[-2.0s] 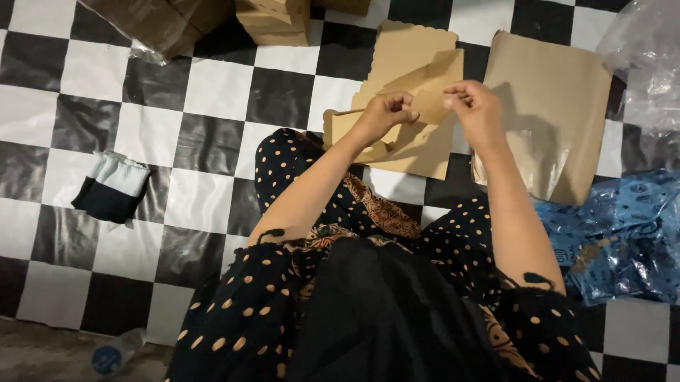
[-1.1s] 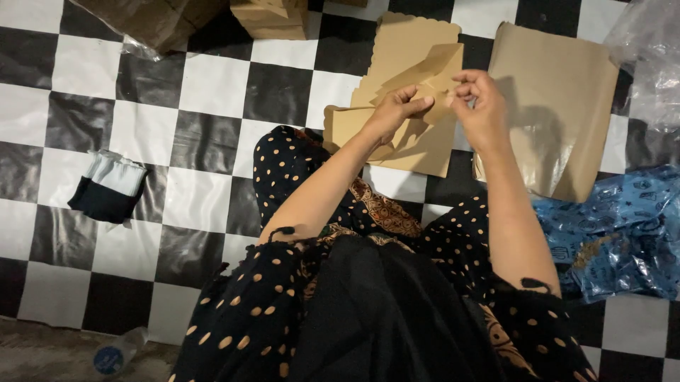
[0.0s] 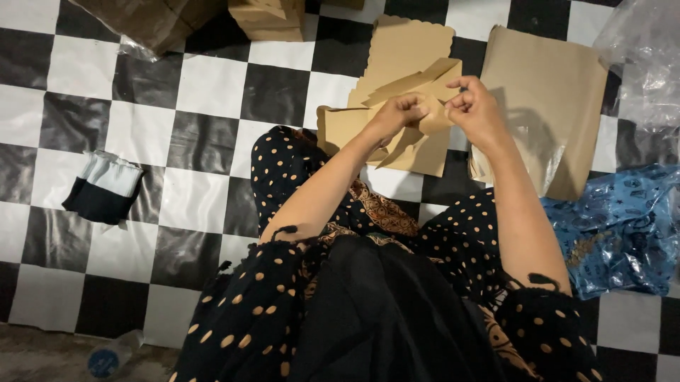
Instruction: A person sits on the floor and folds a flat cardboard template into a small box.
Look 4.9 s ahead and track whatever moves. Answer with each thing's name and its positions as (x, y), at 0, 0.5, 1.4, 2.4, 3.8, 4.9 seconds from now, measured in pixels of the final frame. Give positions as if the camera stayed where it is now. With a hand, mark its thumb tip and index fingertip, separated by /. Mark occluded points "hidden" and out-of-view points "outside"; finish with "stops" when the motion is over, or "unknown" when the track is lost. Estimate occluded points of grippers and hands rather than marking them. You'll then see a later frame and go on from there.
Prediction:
brown cardboard box template: (409, 106) (408, 108) (425, 107) (419, 103) stops
left hand: (429, 113)/(433, 102) (419, 111)/(420, 95) (381, 127)/(382, 122) (392, 111)/(395, 114) (429, 157)/(421, 155) (430, 161)/(421, 168)
right hand: (453, 113)/(448, 85) (447, 111)/(447, 96) (495, 118)/(501, 111) (475, 127)/(481, 120) (447, 156)/(464, 150) (441, 157)/(463, 137)

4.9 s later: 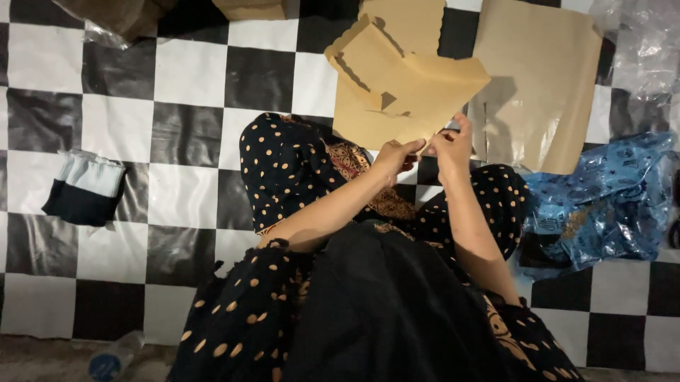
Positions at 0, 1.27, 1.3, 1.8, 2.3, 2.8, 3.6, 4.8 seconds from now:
brown cardboard box template: (409, 87) (422, 68) (424, 68) (417, 79) (389, 95) (388, 94) (385, 101) (392, 95)
left hand: (425, 143)/(416, 150) (462, 99)/(461, 96) (465, 99)/(463, 96) (450, 112)/(447, 109) (434, 117)/(433, 112) (436, 116)/(435, 113) (435, 126)/(431, 125) (397, 124)/(393, 129)
right hand: (435, 138)/(458, 117) (423, 116)/(427, 100) (424, 116)/(426, 105) (434, 130)/(443, 130) (440, 120)/(451, 123) (436, 121)/(449, 120) (439, 129)/(447, 126) (426, 127)/(429, 128)

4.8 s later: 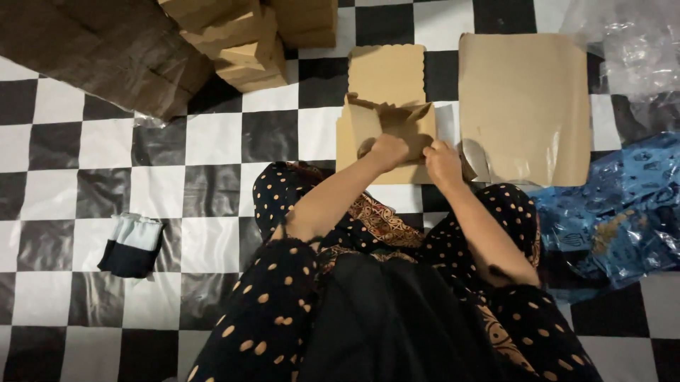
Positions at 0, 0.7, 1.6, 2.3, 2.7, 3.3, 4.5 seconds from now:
brown cardboard box template: (388, 129) (390, 127) (386, 127) (382, 134) (379, 132) (377, 166) (386, 138)
left hand: (397, 154)/(394, 159) (401, 152)/(398, 155) (404, 154)/(406, 153) (403, 159)/(405, 158) (403, 148)/(401, 146) (371, 176)/(344, 152) (376, 179)/(375, 184)
right hand: (425, 154)/(427, 154) (407, 159)/(419, 161) (404, 158)/(413, 159) (400, 172)/(401, 162) (386, 179)/(386, 182) (359, 174)/(357, 173) (396, 171)/(400, 171)

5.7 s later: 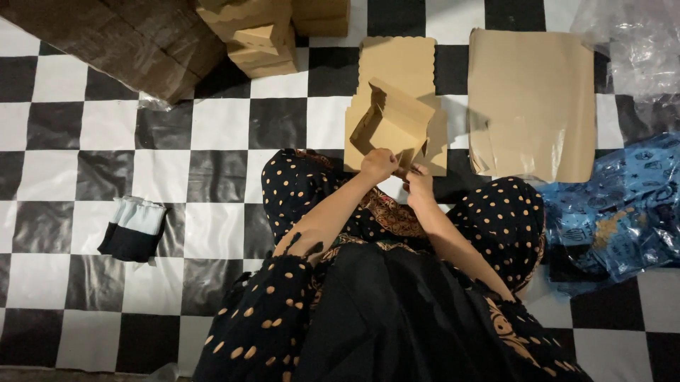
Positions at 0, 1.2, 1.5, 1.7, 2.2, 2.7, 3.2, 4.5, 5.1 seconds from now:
brown cardboard box template: (393, 125) (395, 125) (394, 125) (400, 125) (399, 125) (402, 129) (404, 140) (395, 131) (416, 125)
left hand: (395, 167)/(394, 170) (395, 169)/(398, 165) (400, 171)/(398, 163) (402, 173)/(400, 166) (405, 175)/(403, 167) (409, 173)/(408, 168) (411, 176)/(410, 175) (376, 174)/(377, 178) (387, 180)/(391, 181)
right hand: (396, 167)/(407, 166) (404, 166)/(413, 162) (408, 172)/(412, 165) (409, 174)/(414, 166) (409, 175)/(413, 168) (418, 175)/(421, 166) (418, 173)/(422, 166) (415, 166)/(430, 161) (415, 159)/(419, 159)

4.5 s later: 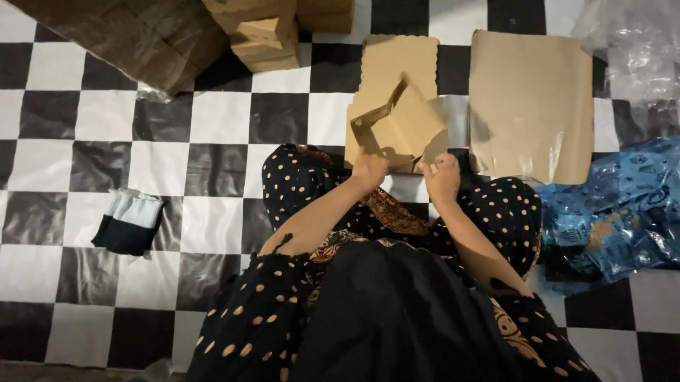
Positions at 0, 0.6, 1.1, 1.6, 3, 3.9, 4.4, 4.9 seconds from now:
brown cardboard box template: (399, 127) (420, 122) (376, 129) (378, 129) (371, 147) (375, 152) (369, 148) (364, 130)
left hand: (379, 170)/(381, 174) (390, 177)/(394, 177) (405, 159)/(396, 159) (399, 157)/(394, 155) (409, 155)/(398, 163) (408, 167)/(407, 162) (397, 175)/(396, 172) (387, 169)/(383, 169)
right hand: (418, 163)/(433, 158) (418, 156)/(422, 156) (405, 165)/(413, 154) (406, 163)/(416, 159) (409, 158)/(415, 151) (407, 173)/(414, 157) (403, 171)/(407, 167) (379, 153)/(402, 126)

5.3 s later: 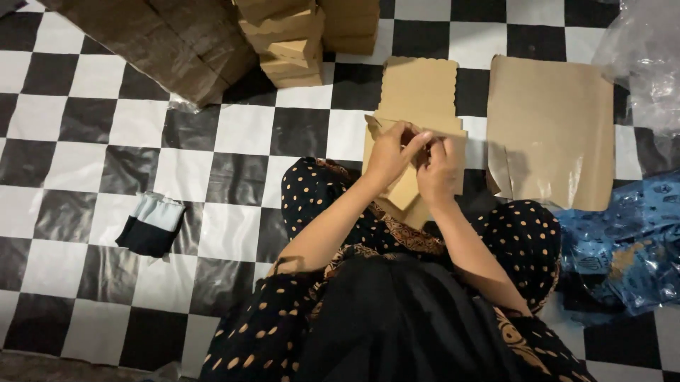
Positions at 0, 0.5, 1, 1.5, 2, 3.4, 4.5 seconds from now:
brown cardboard box template: (412, 170) (412, 183) (411, 145) (401, 145) (410, 156) (416, 189) (432, 132)
left hand: (427, 136)/(420, 132) (425, 126)/(419, 120) (426, 130)/(426, 125) (429, 134)/(428, 130) (421, 133)/(424, 128) (429, 143)/(431, 150) (425, 138)/(422, 118)
right hand: (427, 150)/(427, 135) (446, 138)/(445, 136) (434, 133)/(437, 137) (436, 133)/(437, 135) (431, 135)/(433, 137) (436, 150)/(448, 136) (430, 144)/(432, 148)

